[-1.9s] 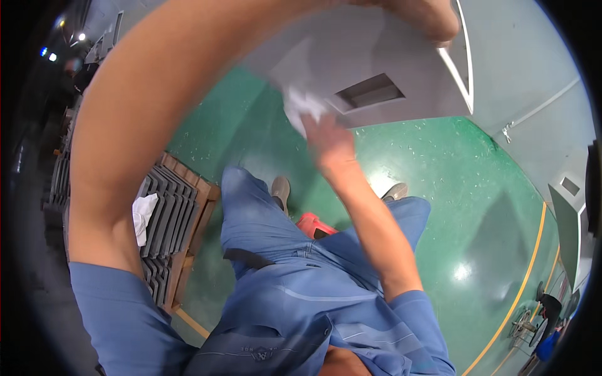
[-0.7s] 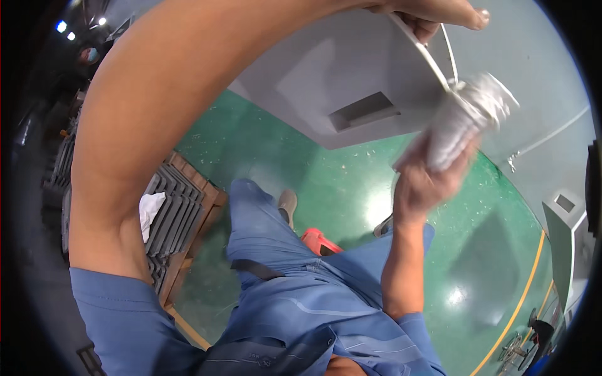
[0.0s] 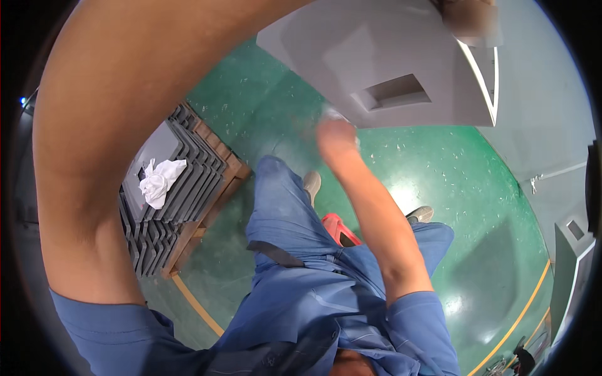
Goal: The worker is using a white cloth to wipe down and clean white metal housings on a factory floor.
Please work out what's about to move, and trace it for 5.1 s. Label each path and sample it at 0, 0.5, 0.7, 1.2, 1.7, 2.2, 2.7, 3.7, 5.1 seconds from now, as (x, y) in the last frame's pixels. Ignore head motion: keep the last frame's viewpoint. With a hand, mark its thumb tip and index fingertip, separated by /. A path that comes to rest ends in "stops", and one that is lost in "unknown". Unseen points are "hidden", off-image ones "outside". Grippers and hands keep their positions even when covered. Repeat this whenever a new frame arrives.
white wiping cloth: (333, 114) (335, 108) (335, 106) (337, 99) (324, 99) (366, 206) (375, 199) outside outside
white metal housing: (381, 66) (398, 61) (408, 59) (362, 50) (330, 44) (299, 21) outside outside outside
left hand: (449, 16)/(400, 14) (419, 11)/(379, 12) (427, 15)/(391, 14) (396, 7)/(367, 7) outside outside outside outside outside
right hand: (323, 132)/(325, 123) (276, 69)/(271, 50) (347, 134)/(347, 132) (362, 125)/(351, 109) (355, 123)/(344, 111) (366, 211)/(367, 202) (378, 202)/(379, 195) outside outside

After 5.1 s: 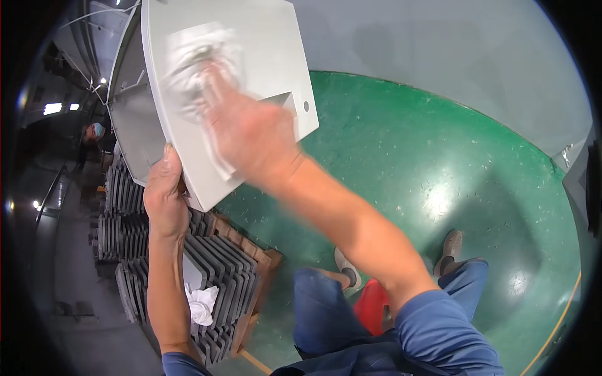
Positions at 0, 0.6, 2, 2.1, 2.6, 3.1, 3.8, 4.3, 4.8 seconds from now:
white wiping cloth: (202, 80) hidden (292, 247) (353, 255) (413, 300) (430, 310) (512, 366) (483, 298) (497, 308)
white metal housing: (212, 99) (209, 126) (203, 74) (205, 71) (170, 78) stops
white metal housing: hidden hidden hidden hidden hidden hidden (556, 274) (543, 283) (532, 264)
left hand: (167, 153)/(193, 139) (152, 156)/(174, 140) (167, 94)/(175, 94) (164, 94)/(167, 92) (535, 202)/(566, 180) (547, 256)/(552, 248) unknown
right hand: (247, 107)/(253, 81) outside (307, 232)/(294, 237) (364, 251)/(349, 248) (418, 311)/(416, 293) (433, 322)/(433, 296) (481, 372)/outside (459, 300)/(467, 290) (473, 324)/(490, 317)

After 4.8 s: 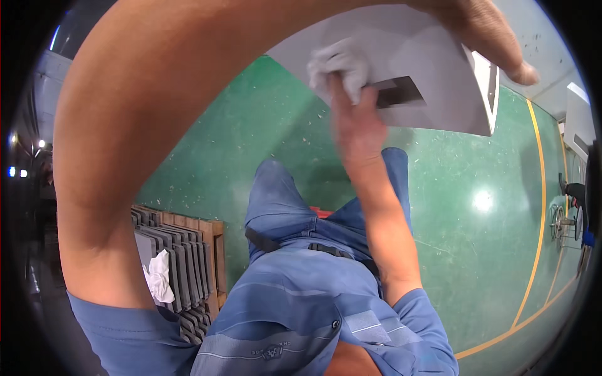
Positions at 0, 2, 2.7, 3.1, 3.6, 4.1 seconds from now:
white wiping cloth: (339, 68) (333, 102) (328, 173) (390, 138) (398, 143) (337, 26)
white metal housing: (395, 66) (365, 70) (274, 25) outside outside outside
left hand: (465, 51)/(444, 28) (409, 39)/(385, 36) (252, 30)/(214, 32) (208, 35)/(189, 40) outside (309, 1)/(323, 10)
right hand: (344, 104)/(340, 78) (324, 128)/(342, 110) (348, 150)/(325, 149) (413, 139)/(390, 123) (416, 141)/(398, 134) (327, 53)/(345, 29)

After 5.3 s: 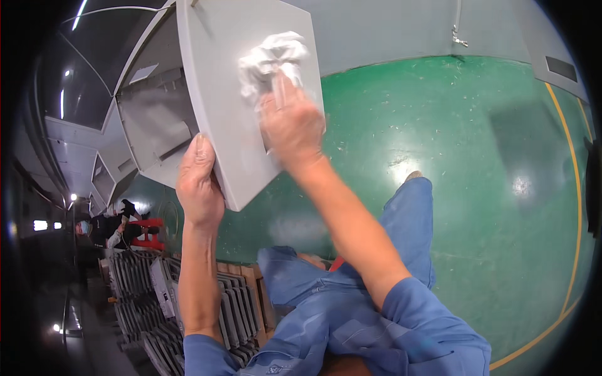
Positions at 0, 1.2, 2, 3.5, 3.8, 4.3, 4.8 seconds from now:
white wiping cloth: (273, 64) (284, 111) (277, 198) (243, 106) (239, 126) (209, 77) (239, 158)
white metal housing: (221, 99) (224, 87) (200, 110) (161, 126) (157, 134) (155, 145) (153, 142)
left hand: (199, 142)/(223, 125) (180, 137)/(201, 124) (158, 149)/(177, 131) (148, 180)/(172, 159) (140, 186)/(161, 168) (135, 198)/(157, 180) (131, 184)/(150, 167)
right hand: (268, 102)/(280, 81) (274, 146)/(281, 131) (279, 181)/(280, 186) (242, 91)/(248, 100) (244, 107)/(244, 119) (208, 67)/(215, 74) (237, 146)/(245, 158)

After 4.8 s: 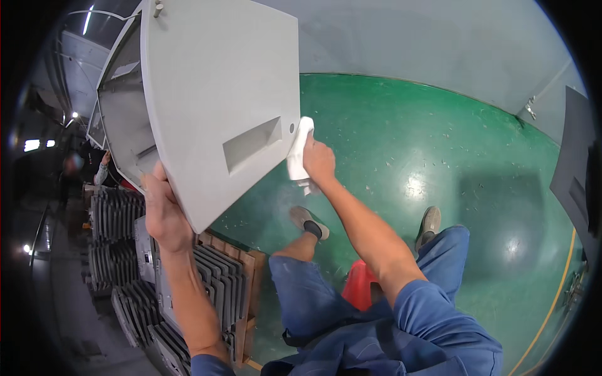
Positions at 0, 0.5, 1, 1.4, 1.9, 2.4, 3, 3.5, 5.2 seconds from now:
white wiping cloth: (300, 150) (374, 237) (412, 266) (379, 281) (349, 283) (374, 290) (364, 279) (382, 312) (333, 316)
white metal housing: (202, 108) (197, 113) (156, 305) (156, 305) (156, 305) (156, 305) (156, 305) hidden hidden
left hand: (140, 176)/(181, 145) (159, 120)/(165, 113) (357, 269)/(368, 245) (353, 295)/(373, 264) (344, 280)/(344, 260) (328, 270)/(340, 250) (334, 286)/(336, 251) (318, 284)/(340, 265) (294, 316)/(298, 295)
right hand: (305, 136)/(305, 151) (372, 236)/(366, 224) (415, 268)/(411, 247) (399, 273)/(391, 247) (418, 263)/(381, 260) (416, 268)/(392, 257) (395, 276)/(387, 256) (414, 314)/(392, 291) (370, 295)/(366, 279)

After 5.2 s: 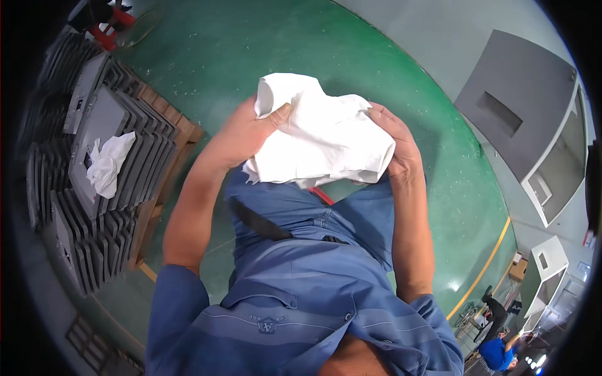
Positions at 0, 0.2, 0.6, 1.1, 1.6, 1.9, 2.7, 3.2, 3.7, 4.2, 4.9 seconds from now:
white wiping cloth: (318, 133) (282, 142) (279, 148) (288, 147) (290, 148) (290, 146) (291, 144) (264, 119) (261, 122) (285, 141) (276, 65)
white metal housing: (527, 118) (527, 118) (527, 118) (527, 118) (527, 118) (527, 118) (527, 118) (527, 118) (527, 118) (527, 118) outside
left hand: (290, 103)/(288, 101) (260, 130)/(259, 121) (251, 144)/(243, 125) (266, 173)/(271, 162) (261, 171)/(262, 149) (273, 167)/(272, 158) (258, 128)/(264, 137) (255, 127)/(265, 125) (259, 129)/(264, 119) (273, 145)/(288, 122) (261, 47)/(269, 41)
right hand: (370, 111)/(361, 106) (321, 130)/(324, 127) (320, 145)/(318, 147) (322, 146)/(321, 146) (325, 148)/(323, 148) (322, 150)/(317, 155) (324, 142)/(325, 139) (271, 145)/(256, 127) (279, 152)/(272, 140) (294, 111)/(300, 102) outside

